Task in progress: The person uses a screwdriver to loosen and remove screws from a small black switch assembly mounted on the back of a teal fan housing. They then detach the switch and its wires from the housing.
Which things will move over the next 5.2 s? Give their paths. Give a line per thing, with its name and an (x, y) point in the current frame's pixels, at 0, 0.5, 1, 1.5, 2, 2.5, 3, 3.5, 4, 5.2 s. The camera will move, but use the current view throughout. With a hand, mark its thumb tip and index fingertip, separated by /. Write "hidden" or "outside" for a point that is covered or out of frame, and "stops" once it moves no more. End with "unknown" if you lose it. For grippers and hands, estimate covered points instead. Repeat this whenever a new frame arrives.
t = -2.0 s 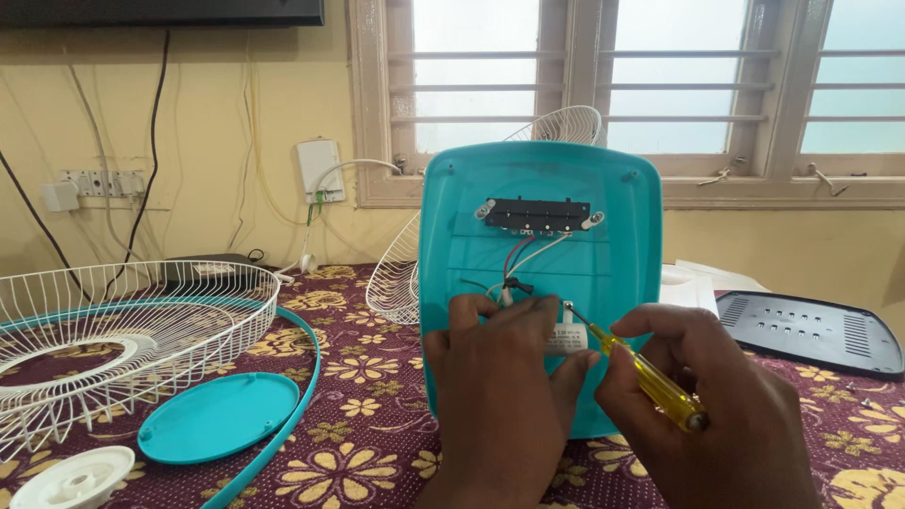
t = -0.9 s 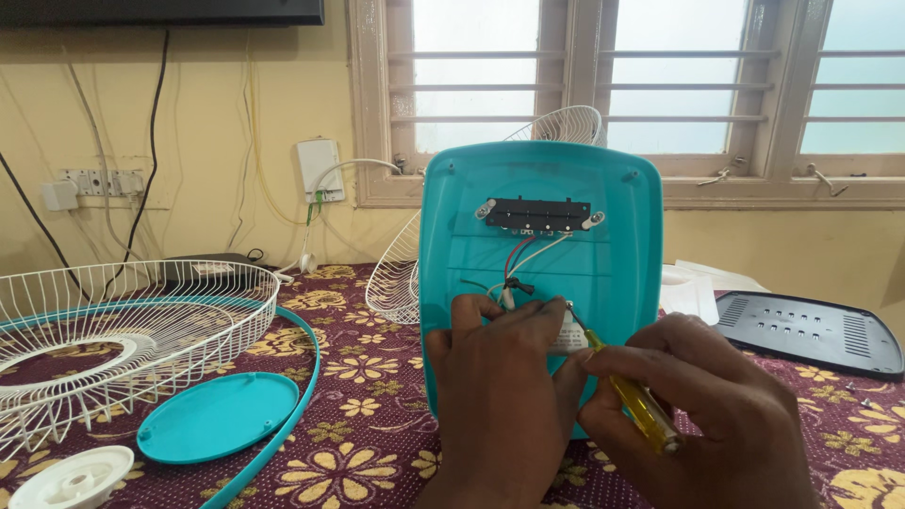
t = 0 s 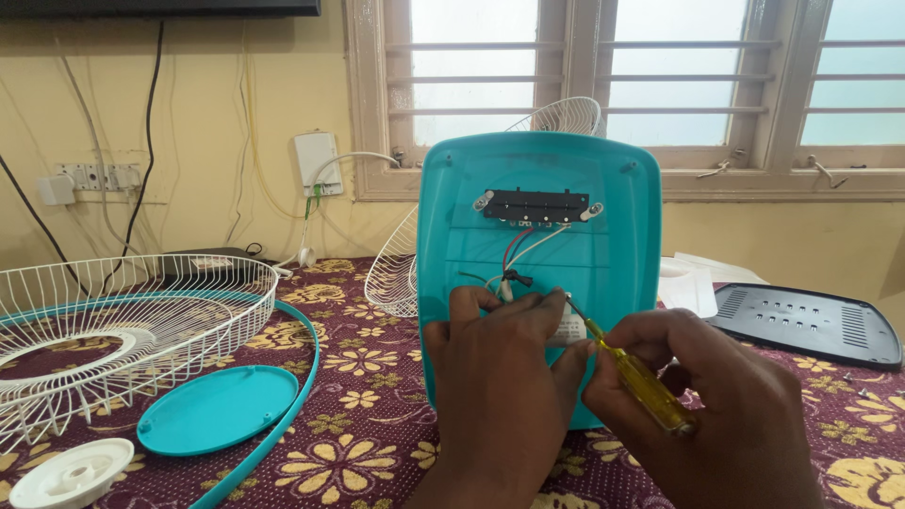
right hand: (597, 376)/(620, 348) (592, 385)/(606, 356) (602, 375)/(592, 343) (613, 372)/(625, 340) (607, 386)/(611, 346) (609, 355)/(609, 332) (611, 364)/(621, 331) (595, 370)/(617, 338) (595, 387)/(594, 355) (606, 363)/(606, 337)

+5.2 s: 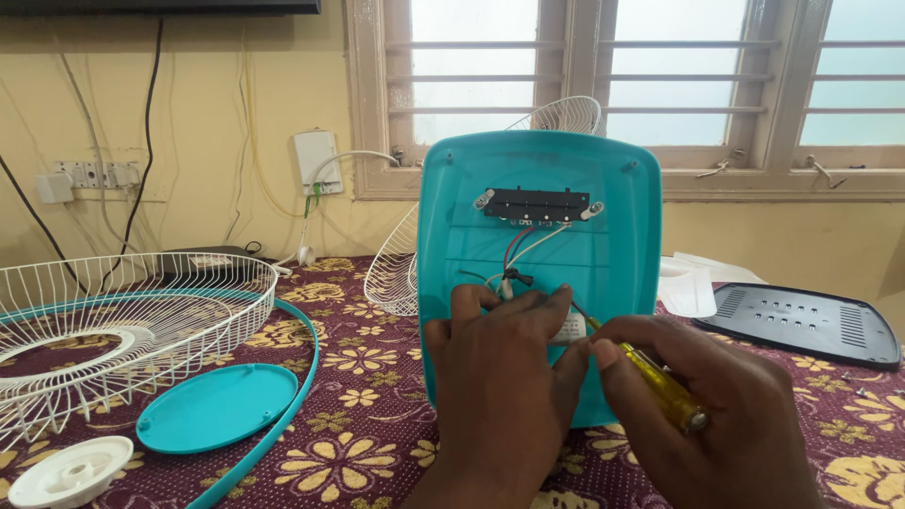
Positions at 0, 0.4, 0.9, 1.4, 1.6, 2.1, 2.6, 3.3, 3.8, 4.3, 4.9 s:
right hand: (607, 362)/(607, 337) (605, 366)/(628, 329) (607, 386)/(612, 343) (609, 362)/(607, 336) (615, 357)/(622, 316) (603, 368)/(624, 338) (599, 375)/(612, 332) (596, 385)/(593, 347) (629, 356)/(626, 325) (610, 372)/(625, 340) (602, 383)/(619, 346)

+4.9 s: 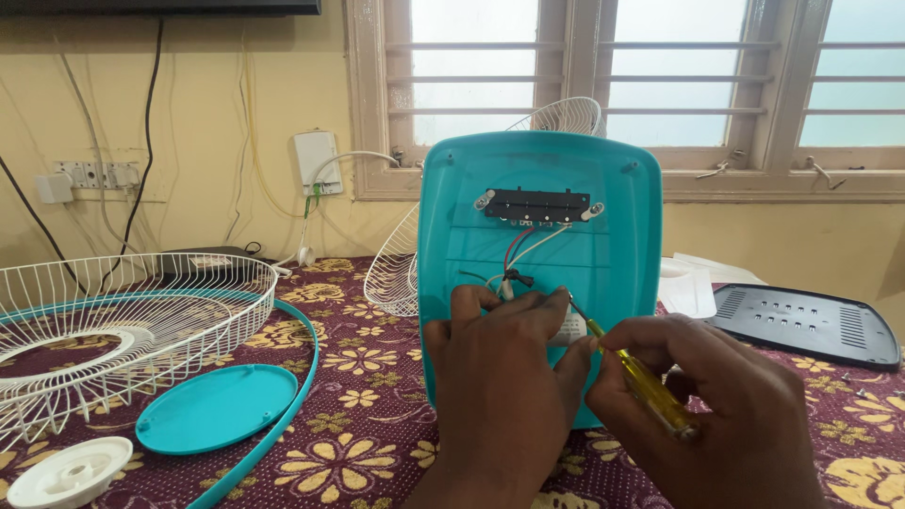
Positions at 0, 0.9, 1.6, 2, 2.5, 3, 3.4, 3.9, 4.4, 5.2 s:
yellow-handled screwdriver: (638, 375) (642, 372) (647, 372) (647, 373) (652, 372) (652, 369) stops
left hand: (587, 354)/(563, 294) (585, 358)/(565, 286) (592, 352)/(568, 297) (568, 343)/(568, 298) (565, 311)/(570, 296) (568, 311)/(570, 303) (564, 310)/(569, 304) (570, 314)/(566, 295) stops
right hand: (601, 382)/(618, 345) (607, 385)/(607, 345) (609, 366)/(621, 330) (613, 368)/(623, 337) (617, 364)/(625, 335) (617, 364)/(641, 336) (612, 358)/(631, 333) (612, 359)/(618, 331) (616, 363)/(623, 338) (621, 360)/(636, 329)

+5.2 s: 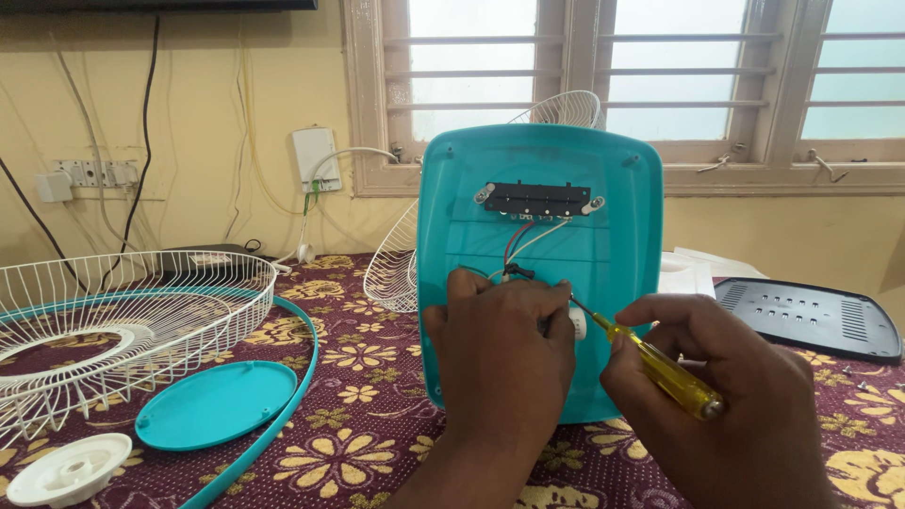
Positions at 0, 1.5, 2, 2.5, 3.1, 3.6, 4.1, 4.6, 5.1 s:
right hand: (619, 357)/(635, 325) (628, 360)/(613, 336) (658, 331)/(644, 316) (652, 333)/(639, 325) (612, 350)/(642, 324) (608, 365)/(631, 334) (609, 364)/(619, 336) (625, 358)/(638, 338) (629, 347)/(652, 346)

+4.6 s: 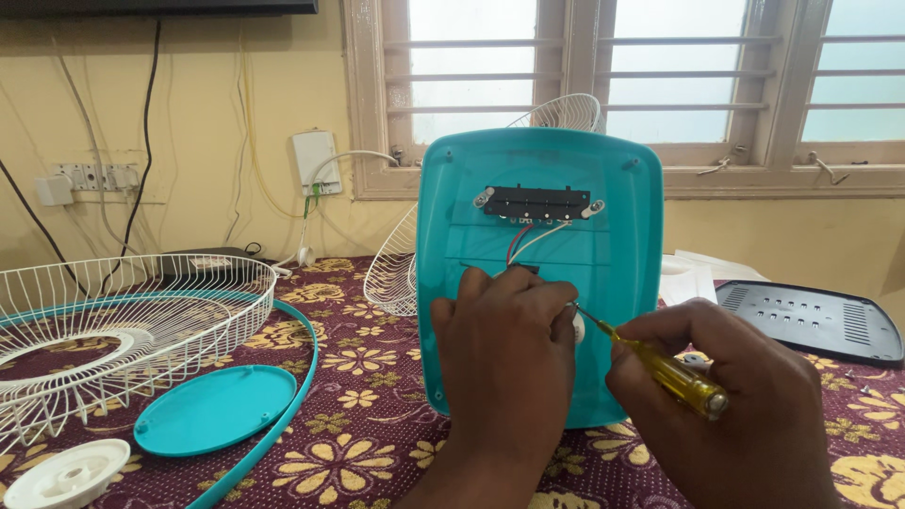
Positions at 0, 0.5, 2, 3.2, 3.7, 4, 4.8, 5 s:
yellow-handled screwdriver: (656, 363) (667, 358) (663, 354) (663, 352) (661, 352) (662, 355) (661, 355) (708, 339)
white cylindrical capacitor: (578, 329) (578, 329) (578, 329) (578, 329) (578, 329) (578, 329) (559, 328) (556, 329)
small silver screw: hidden hidden (570, 294) (571, 295) (543, 284) hidden hidden hidden
left hand: (568, 315)/(571, 305) (564, 323)/(572, 313) (574, 310)/(558, 308) (573, 311)/(558, 307) (565, 289)/(549, 284) (558, 293)/(541, 285) (561, 341)/(541, 312) (554, 351)/(542, 333)
right hand: (625, 361)/(639, 340) (629, 349)/(653, 348) (626, 348)/(643, 344) (622, 347)/(641, 342) (620, 344)/(639, 343) (622, 346)/(640, 344) (622, 344)/(640, 342) (741, 316)/(693, 298)

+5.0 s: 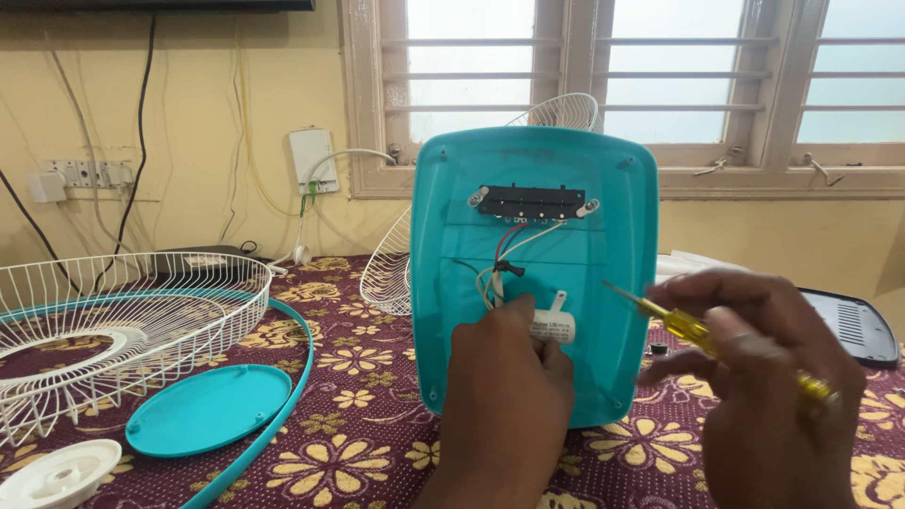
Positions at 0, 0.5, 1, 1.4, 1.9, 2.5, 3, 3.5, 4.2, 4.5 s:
yellow-handled screwdriver: (704, 336) (658, 265) (631, 309) (651, 312) (660, 322) (665, 343) (662, 342) (628, 364) (645, 332) (582, 392)
white cylindrical capacitor: (553, 327) (550, 321) (544, 325) (560, 337) (566, 350) (572, 368) (571, 362) (531, 375) (520, 386) (520, 386)
knotted white power cord: hidden hidden hidden (492, 407) (492, 407) (496, 370) (466, 380) (417, 363) (471, 414) (471, 414)
left hand: (551, 349)/(539, 331) (550, 343)/(539, 351) (568, 332)/(561, 319) (465, 313)/(470, 335) (431, 359)/(443, 374) (495, 425)/(469, 411) (466, 413)/(433, 397) (411, 386)/(396, 375) (434, 453)/(412, 416) (417, 429)/(416, 454)
right hand: (737, 314)/(689, 296) (613, 298)/(610, 300) (558, 317)/(570, 320) (573, 317)/(590, 341) (586, 331)/(601, 382) (617, 351)/(628, 390) (616, 344)/(629, 382) (572, 366)/(568, 391) (598, 358)/(603, 369) (622, 310)/(564, 345)

